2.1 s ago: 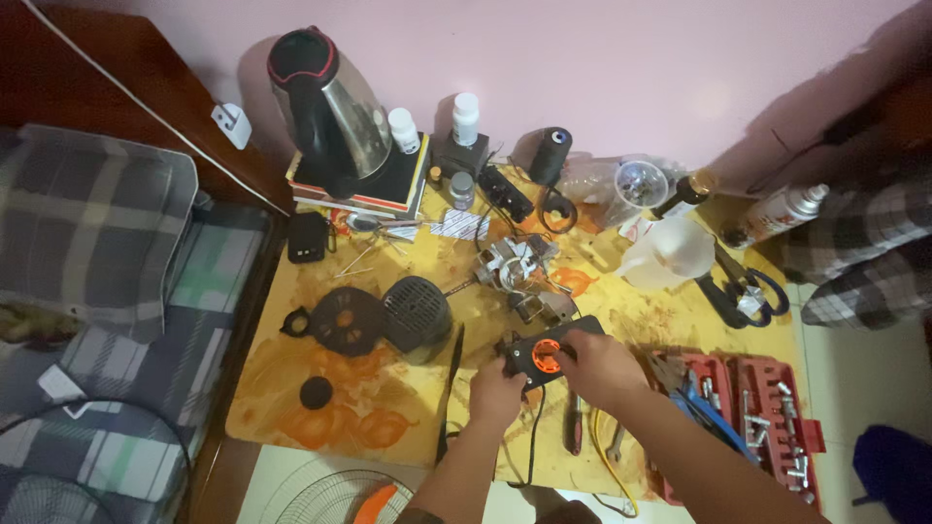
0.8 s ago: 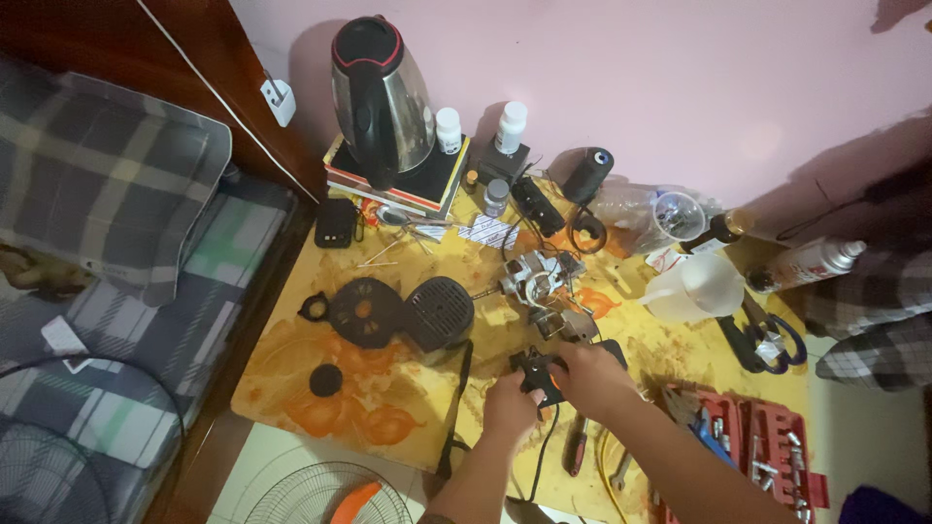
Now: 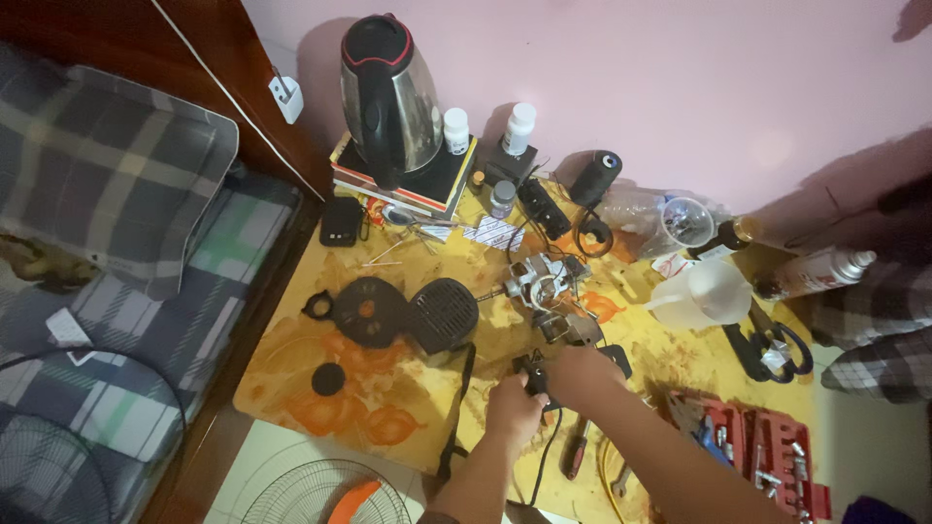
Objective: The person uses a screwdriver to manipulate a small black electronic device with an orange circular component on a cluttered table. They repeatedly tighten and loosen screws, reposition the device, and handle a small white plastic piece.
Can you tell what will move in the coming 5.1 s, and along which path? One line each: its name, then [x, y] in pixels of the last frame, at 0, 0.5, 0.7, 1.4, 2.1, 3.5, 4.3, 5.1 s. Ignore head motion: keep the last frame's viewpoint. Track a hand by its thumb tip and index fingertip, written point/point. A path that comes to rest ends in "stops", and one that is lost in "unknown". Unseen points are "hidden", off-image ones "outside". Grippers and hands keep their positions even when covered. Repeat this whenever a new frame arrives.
right hand: [559, 380]/[554, 382] [555, 379]/[556, 366] [569, 383]/[565, 376] [560, 375]/[569, 362] [560, 368]/[568, 359] [566, 374]/[559, 364] [546, 363]/[549, 352] [560, 371]/[570, 358]

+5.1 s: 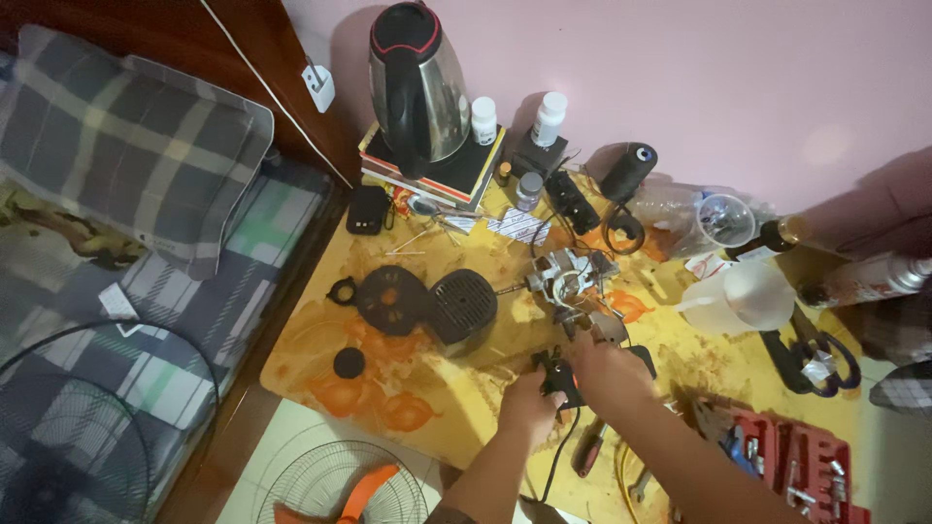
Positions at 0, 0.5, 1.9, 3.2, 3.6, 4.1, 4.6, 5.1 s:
black fan housing with orange dial: [575, 376] [591, 369] [629, 366] [612, 375] [602, 373] stops
left hand: [564, 394]/[546, 366] [557, 384]/[555, 350] [565, 365]/[560, 361] [548, 348]/[538, 343] [498, 352]/[492, 349] [437, 428]/[431, 423] [521, 377]/[517, 364] [553, 371]/[547, 375]
right hand: [582, 368]/[594, 355] [566, 363]/[580, 337] [589, 371]/[584, 357] [635, 400]/[642, 387] [609, 402]/[615, 388] [609, 397]/[613, 384] [601, 394]/[608, 380] [595, 415]/[590, 398]

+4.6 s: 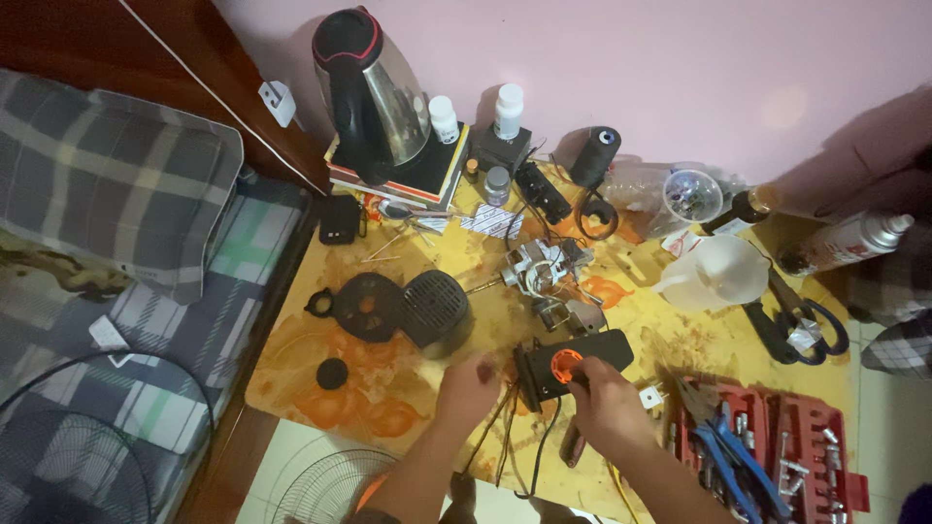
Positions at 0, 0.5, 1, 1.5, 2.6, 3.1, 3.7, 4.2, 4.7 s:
left hand: [498, 375]/[495, 361] [530, 366]/[526, 370] [531, 370]/[524, 378] [533, 370]/[520, 373] [532, 371]/[521, 374] [535, 372]/[523, 378] [536, 371]/[522, 375] [539, 373]/[525, 379] [538, 370]/[523, 371]
right hand: [573, 385]/[579, 371] [570, 406]/[565, 389] [559, 399]/[551, 391] [573, 415]/[573, 413] [578, 418]/[576, 411] [549, 414]/[551, 402] [551, 417]/[559, 403] [545, 419]/[545, 412] [576, 394]/[574, 398]

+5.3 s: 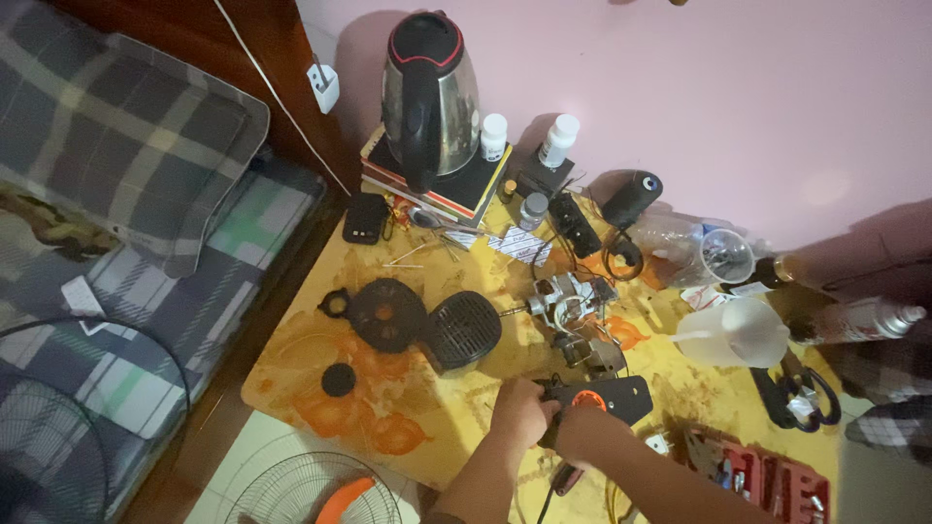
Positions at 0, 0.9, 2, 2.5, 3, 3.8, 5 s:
left hand: [553, 407]/[538, 408] [552, 411]/[535, 407] [556, 404]/[541, 405] [553, 413]/[545, 386] [545, 436]/[551, 373] [526, 452]/[560, 412] [542, 452]/[549, 399]
right hand: [561, 443]/[565, 439] [563, 447]/[562, 455] [562, 443]/[570, 441] [559, 431]/[575, 428] [557, 415]/[566, 398] [583, 422]/[588, 409] [594, 410]/[591, 400]

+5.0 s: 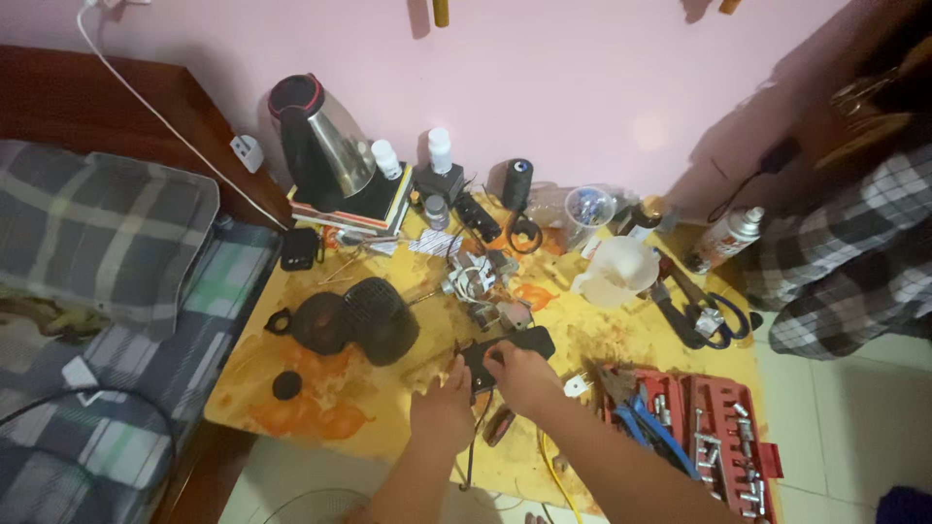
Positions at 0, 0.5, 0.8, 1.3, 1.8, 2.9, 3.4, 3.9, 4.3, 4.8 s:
ratchet wrench with red and black handle: [501, 422] [501, 422] [501, 422] [501, 422] [501, 422] [512, 419] [537, 445] [530, 431] [517, 421] [515, 412]
right hand: [489, 363]/[492, 357] [493, 371]/[506, 363] [489, 369]/[501, 359] [481, 373]/[495, 366] [485, 381]/[497, 375] [503, 406]/[526, 421] [538, 440]/[532, 442] [530, 376]/[521, 399] [509, 373]/[503, 387] [504, 368]/[497, 384]

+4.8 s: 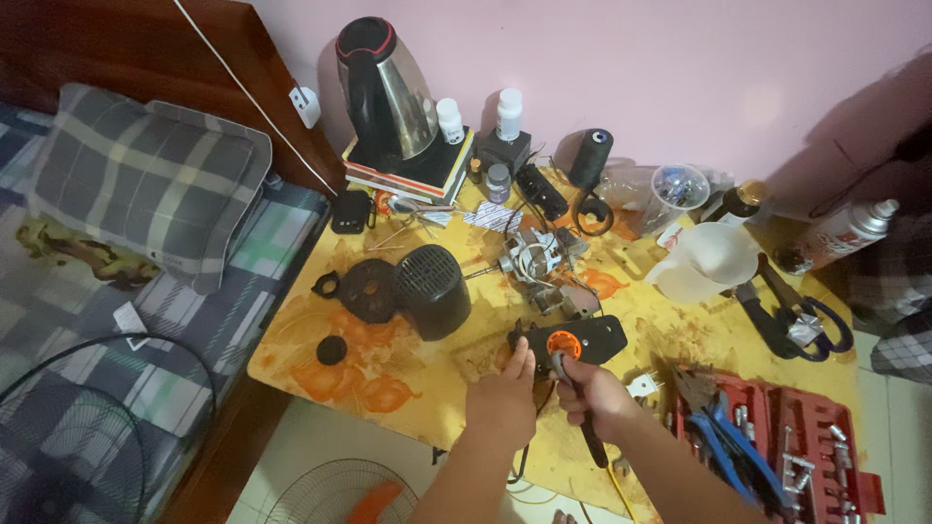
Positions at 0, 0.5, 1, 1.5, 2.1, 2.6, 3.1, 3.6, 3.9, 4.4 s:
ratchet wrench with red and black handle: [581, 408] [581, 403] [569, 419] [572, 416] [595, 381] [594, 366] [594, 363] [597, 370] [598, 372] [600, 394]
left hand: [516, 410]/[526, 351] [514, 411]/[525, 353] [544, 402]/[521, 336] [540, 396]/[519, 338] [544, 397]/[524, 334] stops
right hand: [567, 358]/[559, 376] [553, 357]/[550, 378] [555, 363]/[543, 382] [562, 353]/[555, 380] [550, 355]/[565, 379] [548, 366]/[566, 372] [550, 358]/[567, 369] [558, 364]/[562, 376] [565, 377]/[564, 383] [551, 345]/[559, 376]

